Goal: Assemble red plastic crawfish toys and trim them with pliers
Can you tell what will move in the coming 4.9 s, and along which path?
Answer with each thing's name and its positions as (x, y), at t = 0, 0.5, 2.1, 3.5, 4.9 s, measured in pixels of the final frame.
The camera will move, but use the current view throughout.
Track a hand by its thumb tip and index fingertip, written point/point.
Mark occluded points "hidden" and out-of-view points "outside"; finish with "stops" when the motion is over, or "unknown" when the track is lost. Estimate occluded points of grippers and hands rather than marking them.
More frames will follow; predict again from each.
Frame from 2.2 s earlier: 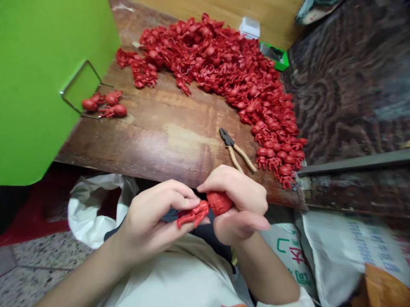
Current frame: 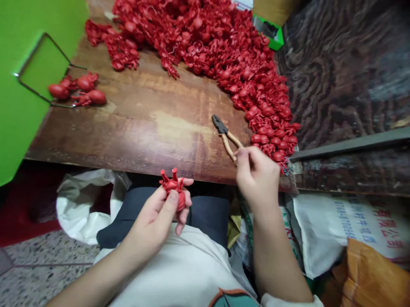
pliers with tan handles: (225, 135) (225, 135) (196, 249) (197, 240) (233, 159)
red plastic toy figure: (174, 190) (159, 196) (177, 222) (175, 217) (176, 205)
left hand: (180, 192)/(192, 185) (164, 211)/(171, 187) (178, 239)/(170, 240) (185, 229)/(184, 238) (171, 217)/(177, 194)
right hand: (240, 154)/(231, 160) (237, 146)/(236, 144) outside/(175, 244) (196, 237)/(176, 247) (231, 168)/(240, 162)

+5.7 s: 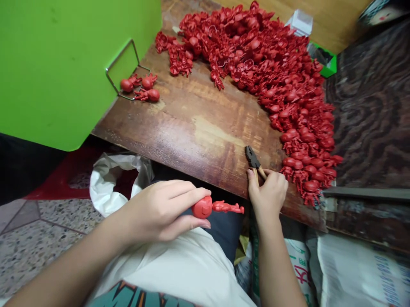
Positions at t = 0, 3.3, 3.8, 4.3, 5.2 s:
pliers with tan handles: (256, 166) (263, 144) (250, 108) stops
red plastic toy half shell: hidden hidden hidden (257, 89) (217, 78)
right hand: (250, 171)/(261, 171) (257, 146)/(264, 147) (272, 96)/(275, 95) (271, 88)/(263, 87) (265, 85)/(265, 93)

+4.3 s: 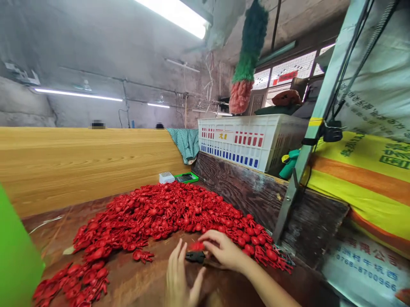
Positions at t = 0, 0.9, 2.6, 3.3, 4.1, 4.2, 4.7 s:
red plastic toy half shell: (197, 247) (160, 259) hidden (179, 216) (181, 212) (181, 211) (185, 212)
red plastic toy half shell: hidden (200, 230) (197, 204) (204, 207) (201, 210) (201, 207) (192, 198)
left hand: (197, 266)/(186, 246) (158, 250)/(160, 246) unknown
right hand: (203, 240)/(198, 240) (196, 231)/(200, 233) (200, 201)/(189, 196) (193, 207)/(183, 209) (186, 212)/(184, 210) (190, 205)/(186, 209) (196, 194)/(195, 197)

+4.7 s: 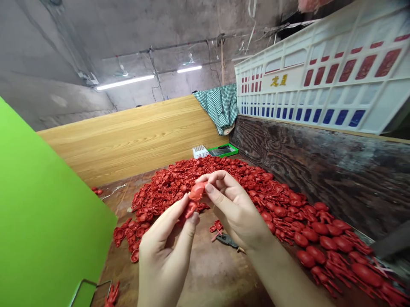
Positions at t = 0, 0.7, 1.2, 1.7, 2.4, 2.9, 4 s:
red plastic toy half shell: (191, 207) (182, 194) (191, 194) (191, 196) (184, 206) (191, 206) (186, 206)
red plastic toy half shell: (200, 189) (200, 186) (201, 188) (199, 191) (192, 200) (197, 204) (193, 203)
left hand: (197, 215)/(190, 195) (186, 209)/(173, 187) (195, 214)/(187, 190) (192, 215)/(185, 193) (185, 208)/(178, 192) (190, 213)/(180, 191) (185, 217)/(182, 193)
right hand: (206, 185)/(207, 187) (202, 188)/(197, 178) (201, 189)/(199, 175) (200, 192)/(198, 180) (194, 205)/(188, 184) (199, 202)/(191, 189) (194, 211)/(187, 188)

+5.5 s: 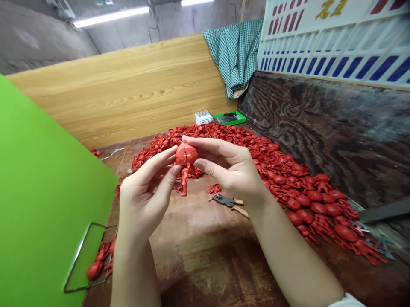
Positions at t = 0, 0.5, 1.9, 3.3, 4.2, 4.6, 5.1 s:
red plastic toy half shell: (192, 158) (192, 161) (293, 100) (307, 149) (291, 144) (285, 146) (281, 141)
red plastic toy half shell: hidden hidden hidden (228, 148) (226, 145) (221, 146) (215, 146)
left hand: (181, 171)/(178, 147) (177, 168)/(173, 151) (205, 176)/(203, 179) (202, 166)/(214, 132) (208, 168)/(212, 123) (204, 160)/(218, 123) (205, 155)/(200, 132)
right hand: (192, 165)/(184, 140) (192, 168)/(185, 142) (313, 93)/(305, 89) (306, 135)/(292, 140) (236, 146)/(245, 136) (232, 147)/(241, 141) (247, 142)/(238, 140)

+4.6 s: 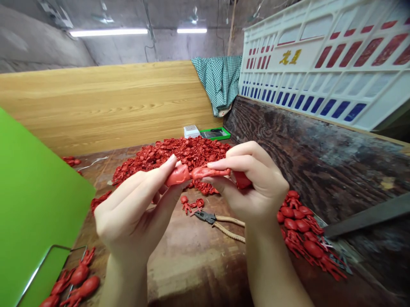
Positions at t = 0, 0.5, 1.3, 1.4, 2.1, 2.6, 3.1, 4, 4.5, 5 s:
red plastic toy half shell: (242, 178) (238, 175) (228, 169) (226, 165) (200, 179) (201, 175) (198, 172) (197, 165) (194, 163) (192, 162)
red plastic toy half shell: (190, 174) (185, 174) (182, 179) (184, 183) (186, 178) (188, 175) stops
left hand: (177, 184)/(182, 158) (178, 180)/(172, 160) (188, 194)/(179, 159) (189, 195)/(182, 160) (191, 190)/(183, 158) (187, 190)/(187, 158) (188, 189)/(187, 159) (185, 188)/(183, 162) (184, 192)/(191, 173) (185, 188)/(192, 166)
right hand: (201, 175)/(207, 171) (210, 174)/(205, 170) (222, 158)/(230, 158) (219, 166)/(230, 156) (202, 187)/(198, 160) (199, 178)/(194, 153) (197, 182)/(198, 155) (194, 181)/(196, 150) (176, 192)/(190, 156) (182, 186)/(191, 157)

